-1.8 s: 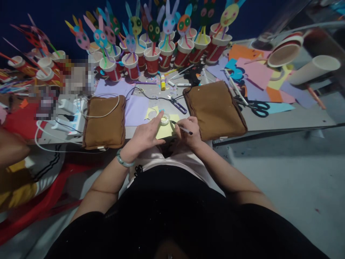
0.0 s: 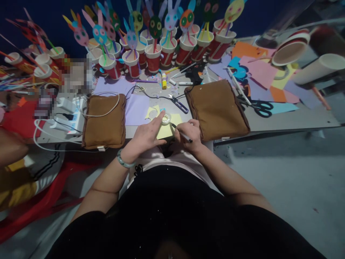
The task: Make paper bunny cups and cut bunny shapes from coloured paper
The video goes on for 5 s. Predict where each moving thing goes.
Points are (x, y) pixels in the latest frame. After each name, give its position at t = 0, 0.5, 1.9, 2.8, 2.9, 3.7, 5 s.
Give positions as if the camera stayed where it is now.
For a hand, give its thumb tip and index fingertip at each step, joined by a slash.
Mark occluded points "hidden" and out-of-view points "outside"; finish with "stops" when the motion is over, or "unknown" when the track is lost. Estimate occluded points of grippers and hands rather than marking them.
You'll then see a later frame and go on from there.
black and white pen: (182, 133) (174, 120) (218, 74) (221, 77) (220, 78) (220, 77) hidden
clear tape roll: (165, 119) (166, 119) (213, 73) (210, 76) stops
left hand: (165, 139)/(165, 110) (167, 140)/(161, 111) (159, 137)/(159, 131) stops
right hand: (176, 130)/(174, 131) (164, 123)/(166, 114) (212, 71)/(216, 71) (212, 79)/(218, 71) (211, 79)/(217, 71) (213, 77)/(217, 69) (190, 64)/(198, 46)

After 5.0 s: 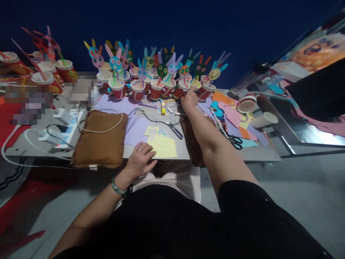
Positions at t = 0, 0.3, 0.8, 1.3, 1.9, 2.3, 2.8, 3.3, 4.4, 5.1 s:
black and white pen: hidden hidden hidden (180, 118) (180, 121) (182, 121) (179, 123) (180, 123) (184, 122) (177, 125)
yellow paper sheet with cut-outs: (162, 144) (162, 144) (162, 144) (162, 144) (163, 126) (159, 137) stops
small red cap: hidden hidden hidden (168, 120) (172, 117) (170, 119) (168, 122) (167, 125) (170, 123) (167, 132)
left hand: (155, 159)/(156, 155) (155, 159)/(156, 154) (157, 160)/(156, 152) (157, 162)/(158, 156) (146, 135)/(151, 131) (145, 146)/(150, 146) (157, 156)/(157, 152) (168, 156)/(165, 150) (170, 158)/(168, 150) (170, 159)/(168, 149)

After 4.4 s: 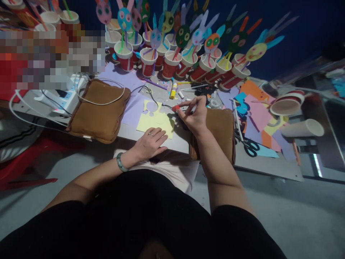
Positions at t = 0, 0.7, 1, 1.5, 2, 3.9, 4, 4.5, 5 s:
black and white pen: (193, 109) (184, 112) (183, 113) (182, 115) (184, 114) (203, 114) (208, 110) (203, 131) (178, 132)
small red cap: (176, 108) (170, 118) stops
left hand: (167, 147)/(167, 137) (167, 147)/(167, 137) (167, 147)/(167, 137) (160, 121)/(163, 118) (161, 115)/(165, 117) (157, 117)/(170, 121) stops
right hand: (174, 108)/(189, 103) (169, 121)/(175, 110) (168, 122)/(174, 112) (168, 122)/(175, 113) (167, 122)/(176, 113) (194, 104)/(190, 95) (205, 101)/(203, 91) (186, 124)/(189, 122) (170, 128)/(171, 127)

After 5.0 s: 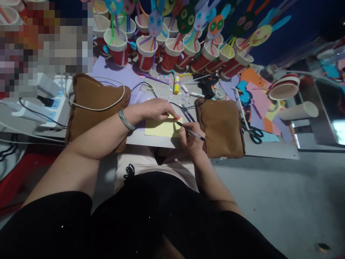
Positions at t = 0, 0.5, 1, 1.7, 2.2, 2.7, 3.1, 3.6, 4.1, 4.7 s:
black and white pen: (190, 131) (187, 129) (189, 130) (195, 128) (197, 127) (196, 127) (196, 127) (212, 124) (209, 95) (183, 93)
right hand: (181, 128)/(181, 127) (179, 126)/(179, 125) (180, 126)/(181, 126) (186, 125)/(186, 126) (187, 124)/(187, 123) unknown

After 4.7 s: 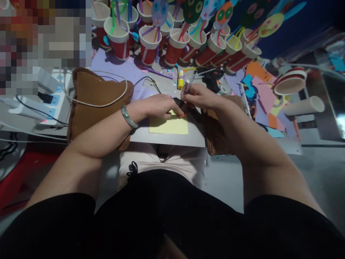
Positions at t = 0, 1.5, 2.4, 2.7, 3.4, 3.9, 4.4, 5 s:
black and white pen: (189, 88) (197, 92) (206, 110) (225, 110) (211, 116) (204, 120) stops
small red cap: (182, 115) (182, 114) (182, 114) (183, 114) (193, 110) (187, 114) stops
left hand: (171, 116)/(182, 116) (169, 115)/(182, 115) (169, 116)/(183, 114) (171, 116)/(183, 115) (170, 114)/(178, 106) (169, 114)/(175, 109) (170, 114)/(177, 110) (171, 117)/(186, 116)
right hand: (178, 101)/(183, 99) (183, 101)/(188, 99) (192, 111)/(196, 115) (210, 105)/(207, 106) (191, 112)/(199, 107) (186, 117)/(194, 111) stops

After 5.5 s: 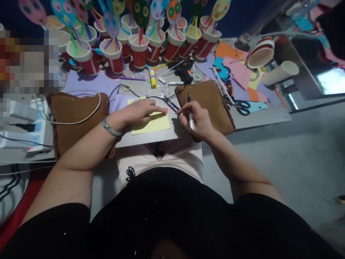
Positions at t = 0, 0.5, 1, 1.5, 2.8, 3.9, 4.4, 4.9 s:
black and white pen: (190, 113) (180, 120) (169, 118) (188, 114) (175, 117) (174, 128) (172, 129) (171, 128)
small red cap: (165, 112) (165, 111) (166, 111) (174, 111) (166, 111) stops
left hand: (155, 116)/(165, 113) (152, 116)/(166, 112) (149, 117)/(164, 111) (148, 117)/(159, 107) (150, 117)/(166, 109) (150, 117)/(164, 113) (151, 116)/(164, 112) (153, 116)/(164, 112)
right hand: (179, 117)/(181, 112) (173, 121)/(175, 112) (166, 112)/(167, 107) (171, 113)/(182, 109) (164, 114)/(171, 110) (167, 120)/(171, 114) (166, 129)/(164, 126) (168, 128)/(166, 128)

